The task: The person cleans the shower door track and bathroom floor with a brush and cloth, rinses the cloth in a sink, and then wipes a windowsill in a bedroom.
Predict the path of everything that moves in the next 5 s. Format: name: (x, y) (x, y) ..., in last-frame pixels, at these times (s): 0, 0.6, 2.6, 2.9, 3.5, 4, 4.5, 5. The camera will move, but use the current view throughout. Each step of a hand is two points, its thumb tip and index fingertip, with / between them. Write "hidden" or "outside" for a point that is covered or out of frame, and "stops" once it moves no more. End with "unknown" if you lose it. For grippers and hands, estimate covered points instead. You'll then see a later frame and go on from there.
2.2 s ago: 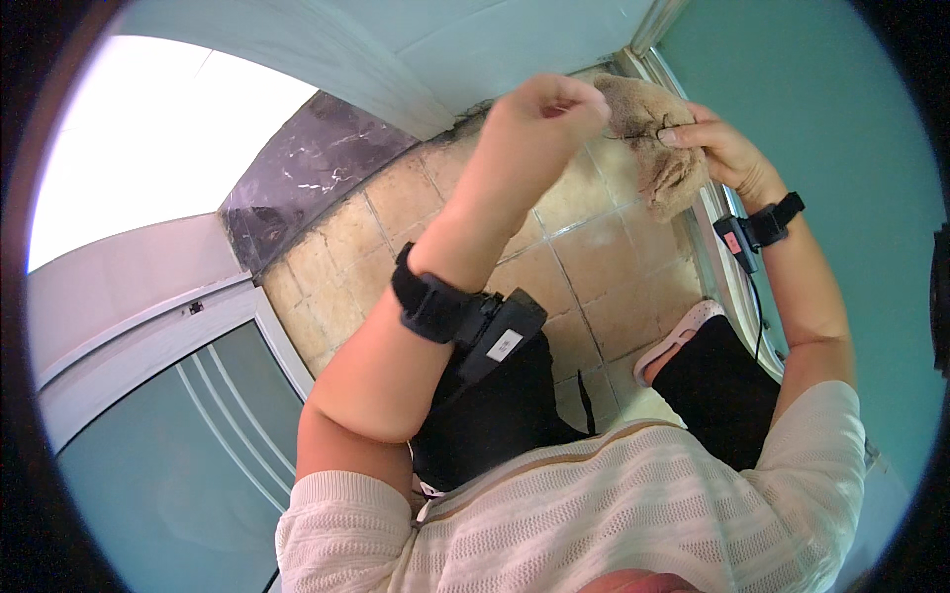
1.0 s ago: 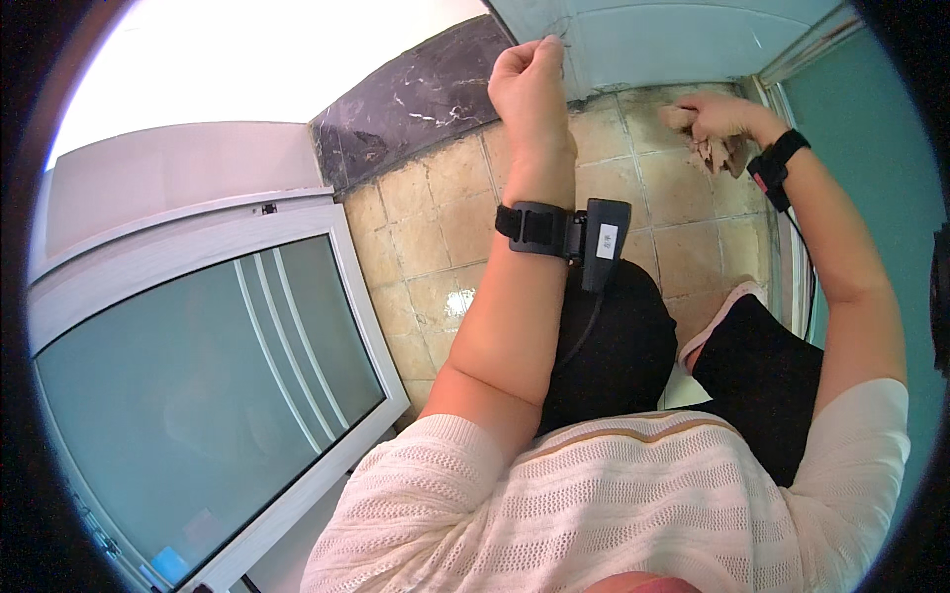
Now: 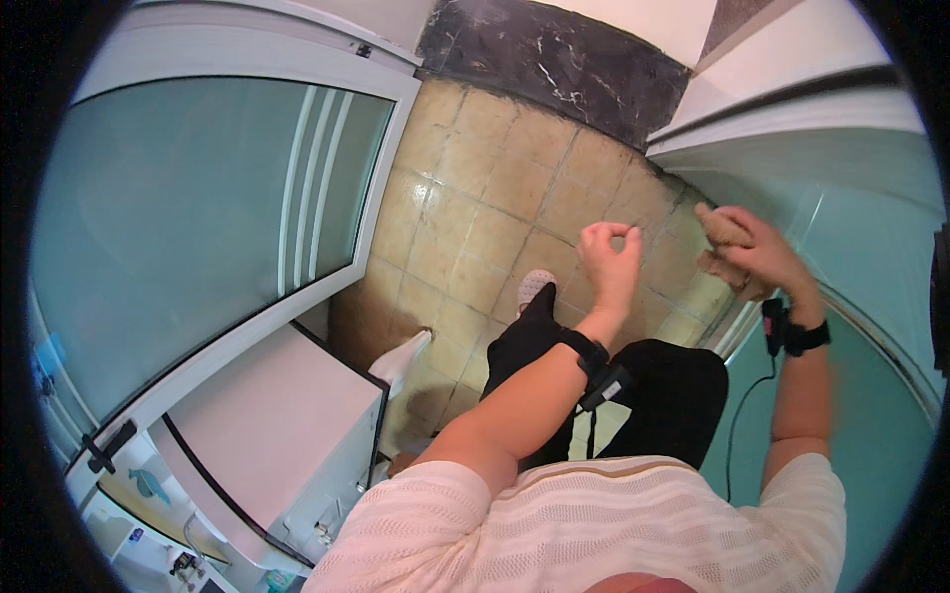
brown cleaning cloth: (726, 242) (704, 389) hidden hidden hidden hidden hidden hidden
left hand: (631, 241)/(620, 243) (495, 299)/(483, 294) unknown
right hand: (721, 260)/(710, 225) (765, 329)/(716, 293) unknown

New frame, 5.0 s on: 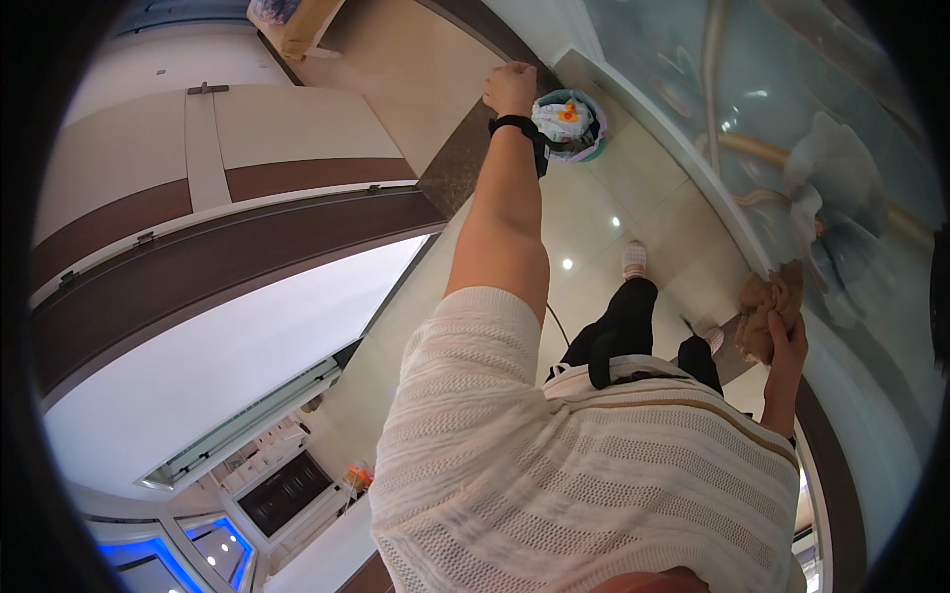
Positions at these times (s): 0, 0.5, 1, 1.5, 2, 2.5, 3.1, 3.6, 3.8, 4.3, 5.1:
brown cleaning cloth: (767, 308) (764, 306) (773, 316) (794, 474) outside outside outside (835, 581) hidden hidden hidden
left hand: (533, 69)/(523, 68) (534, 82)/(530, 83) (644, 165)/(646, 179) (776, 488)/(799, 459) outside/(752, 590) outside outside unknown
right hand: (775, 313)/(781, 302) (772, 310)/(777, 300) (764, 333)/(784, 314) (775, 498)/(819, 487) outside outside outside unknown

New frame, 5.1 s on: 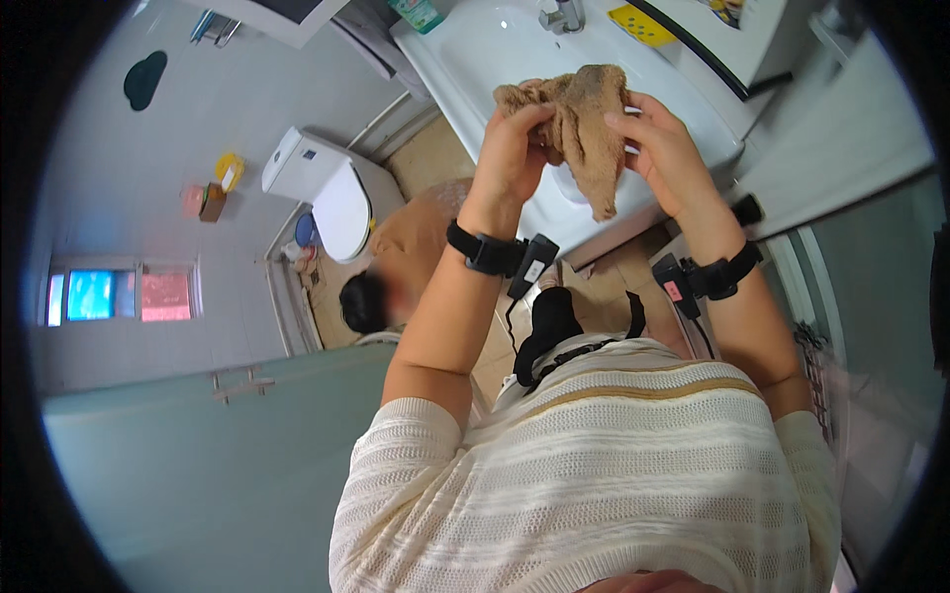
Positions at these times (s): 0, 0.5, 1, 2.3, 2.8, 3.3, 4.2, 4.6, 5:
brown cleaning cloth: (579, 126) (540, 74) (541, 79) (547, 108) (549, 105) (555, 92) (559, 108) (553, 94) (540, 99)
chrome faucet handle: (555, 19) (555, 19) (572, 43) stops
left hand: (546, 104)/(544, 84) (528, 56)/(529, 48) (530, 66)/(526, 58) (540, 76)/(553, 78) (539, 69)/(548, 76) (539, 61)/(553, 64) (549, 59)/(554, 68) (549, 65)/(562, 70) (547, 73)/(557, 75)
right hand: (611, 113)/(607, 100) (579, 66)/(588, 62) (572, 68)/(574, 50) (545, 74)/(554, 84) (553, 69)/(562, 79) (566, 57)/(558, 69) (568, 70)/(576, 80) (558, 73)/(558, 66) (548, 66)/(547, 63)

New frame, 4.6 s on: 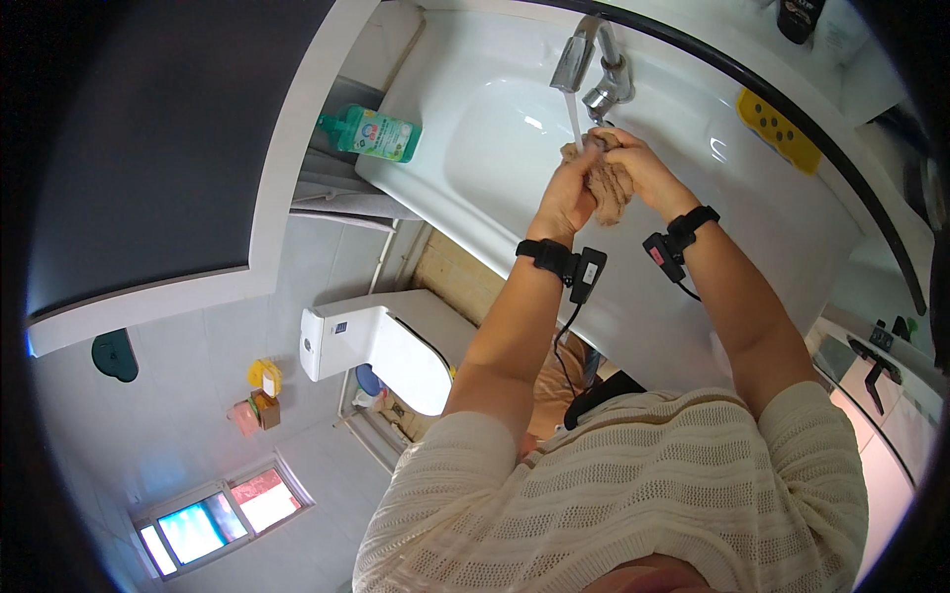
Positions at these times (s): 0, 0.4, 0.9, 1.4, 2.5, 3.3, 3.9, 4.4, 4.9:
brown cleaning cloth: (607, 181) (597, 195) (610, 193) (600, 180) (645, 206) (687, 212) (721, 218) (848, 461) (849, 533)
left hand: (587, 144)/(601, 141) (588, 155)/(596, 150) (591, 152)/(594, 152) (548, 140)/(602, 141) (629, 132)/(653, 137) (681, 134)/(664, 133) (706, 159)/(719, 181) (857, 471)/(866, 428) (875, 513)/(866, 509)
right hand: (602, 150)/(590, 137) (593, 150)/(579, 140) (582, 124)/(578, 140) (607, 103)/(595, 123) (622, 162)/(632, 154) (670, 140)/(663, 157) (765, 205)/(735, 174) (880, 449)/(881, 429) (845, 558)/(859, 539)

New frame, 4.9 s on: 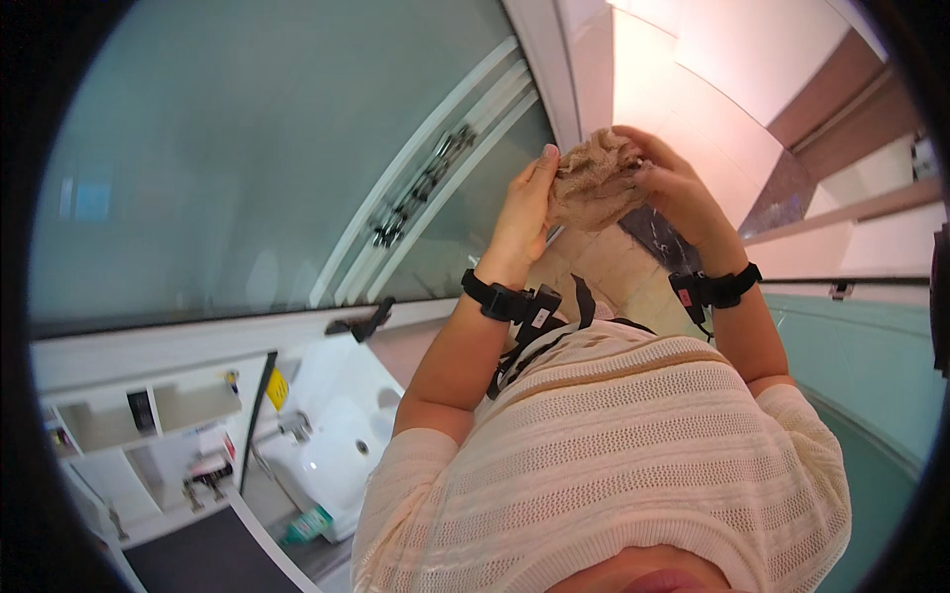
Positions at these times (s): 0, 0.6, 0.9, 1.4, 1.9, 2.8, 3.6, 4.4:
brown cleaning cloth: (598, 181) (691, 185) (702, 129) (705, 55) (728, 38) (699, 11) outside outside
left hand: (548, 150)/(572, 158) (671, 186)/(665, 181) (677, 113)/(670, 113) (680, 41)/(675, 46) (702, 12)/(704, 18) (684, 4)/outside outside outside
right hand: (632, 164)/(615, 139) (728, 173)/(728, 163) (737, 123)/(734, 108) (737, 59)/(730, 48) (761, 33)/(754, 35) (712, 10)/outside outside outside

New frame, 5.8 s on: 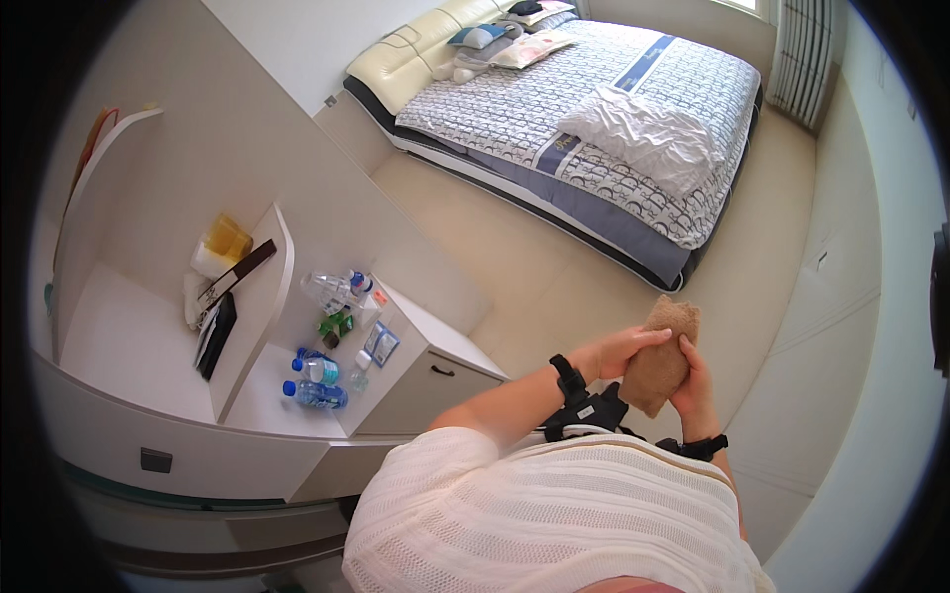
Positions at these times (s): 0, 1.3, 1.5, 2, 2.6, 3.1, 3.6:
brown cleaning cloth: (659, 357) (795, 196) (808, 191) (830, 149) (830, 117) (828, 110) (829, 106)
left hand: (670, 328)/(682, 333) (808, 165)/(819, 188) (816, 166)/(824, 185) (829, 135)/(827, 147) (821, 105)/(820, 112) (765, 78)/(766, 82) (790, 70)/(789, 74)
right hand: (687, 338)/(667, 328) (807, 193)/(794, 188) (822, 191)/(809, 186) (839, 144)/(835, 145) (834, 111)/(831, 116) (831, 101)/(830, 107) (831, 98)/(831, 106)

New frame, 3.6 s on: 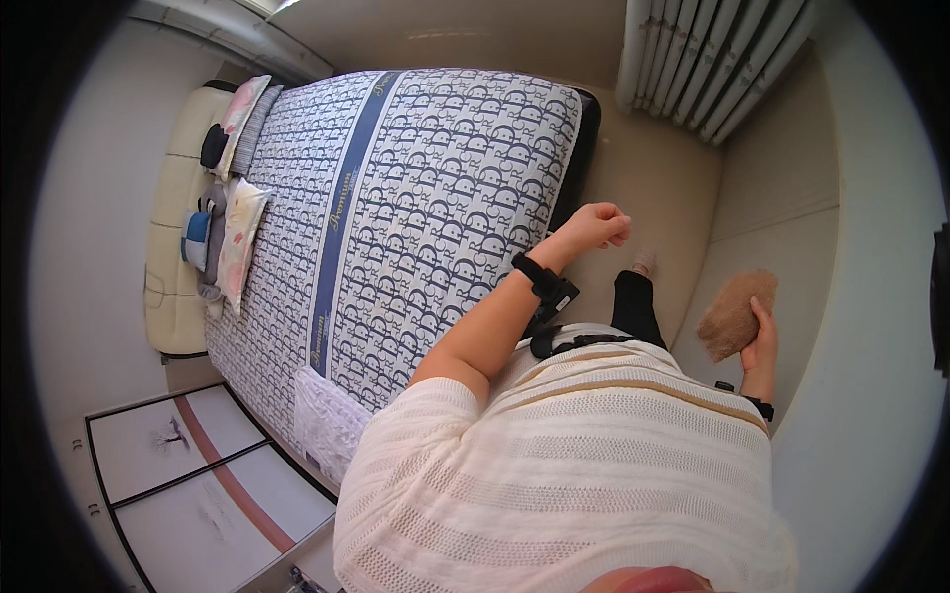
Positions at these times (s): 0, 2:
brown cleaning cloth: (735, 314) (657, 56)
left hand: (628, 219)/(625, 229) (592, 114)/(578, 114)
right hand: (758, 295)/(753, 286) (652, 32)/(647, 49)

